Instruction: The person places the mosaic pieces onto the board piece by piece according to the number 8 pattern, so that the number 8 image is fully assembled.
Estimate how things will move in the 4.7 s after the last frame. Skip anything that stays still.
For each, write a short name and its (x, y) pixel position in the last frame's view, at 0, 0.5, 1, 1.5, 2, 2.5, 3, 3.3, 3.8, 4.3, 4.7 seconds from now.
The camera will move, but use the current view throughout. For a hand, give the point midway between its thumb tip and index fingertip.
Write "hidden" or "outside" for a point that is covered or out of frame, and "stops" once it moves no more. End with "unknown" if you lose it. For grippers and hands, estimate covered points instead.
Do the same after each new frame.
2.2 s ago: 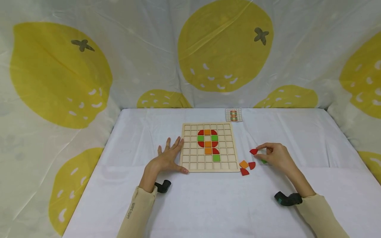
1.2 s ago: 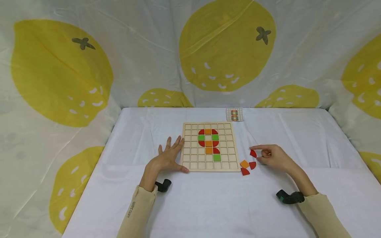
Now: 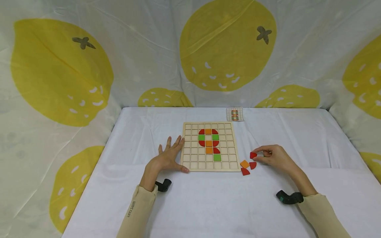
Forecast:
red quarter-circle mosaic piece: (253, 155) (239, 160) (222, 164) (220, 165) stops
right hand: (248, 158) (233, 163) (216, 166) (215, 166) (212, 166) (217, 162) (241, 162) (243, 165) (240, 166) (243, 161) (244, 161)

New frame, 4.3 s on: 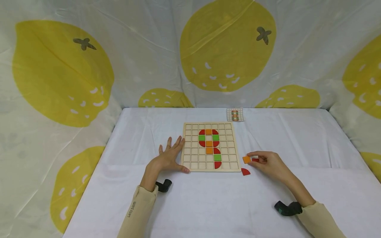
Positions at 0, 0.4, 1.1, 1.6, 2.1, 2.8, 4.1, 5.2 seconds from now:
orange square mosaic piece: (246, 159) (246, 159) (226, 159) (213, 165) stops
right hand: (243, 161) (244, 161) (223, 162) (209, 166) (208, 166) (207, 166) (251, 163) (249, 161)

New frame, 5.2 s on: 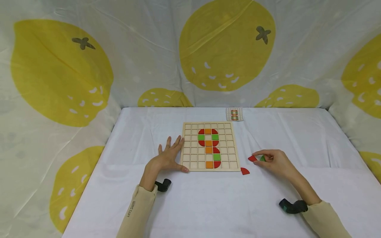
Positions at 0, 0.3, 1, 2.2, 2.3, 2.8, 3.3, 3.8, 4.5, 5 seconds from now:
red quarter-circle mosaic piece: (252, 159) (247, 157) (219, 159) (202, 164) stops
right hand: (248, 161) (243, 160) (214, 162) (197, 166) (197, 166) (197, 165) (197, 165) (196, 165) (236, 160) (264, 161)

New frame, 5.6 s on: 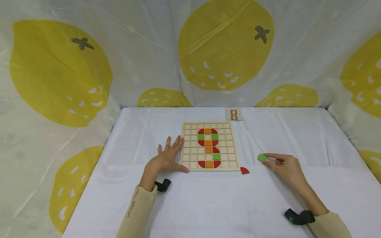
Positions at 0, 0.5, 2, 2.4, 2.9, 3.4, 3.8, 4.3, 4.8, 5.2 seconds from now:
green square mosaic piece: (262, 157) (261, 157) (211, 156) (204, 157) stops
right hand: (258, 159) (258, 159) (206, 158) (199, 158) (198, 158) (197, 157) (203, 155) (230, 158) (239, 168) (241, 166)

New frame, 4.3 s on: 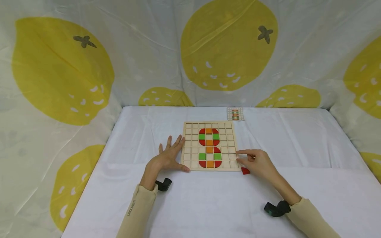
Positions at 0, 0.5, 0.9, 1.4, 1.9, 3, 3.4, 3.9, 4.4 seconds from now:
red quarter-circle mosaic piece: (245, 171) (244, 171) (247, 167) (246, 162) (245, 159) (206, 150) (204, 150) stops
right hand: (231, 158) (240, 168) (242, 167) (244, 164) (241, 162) (201, 151) (199, 150) stops

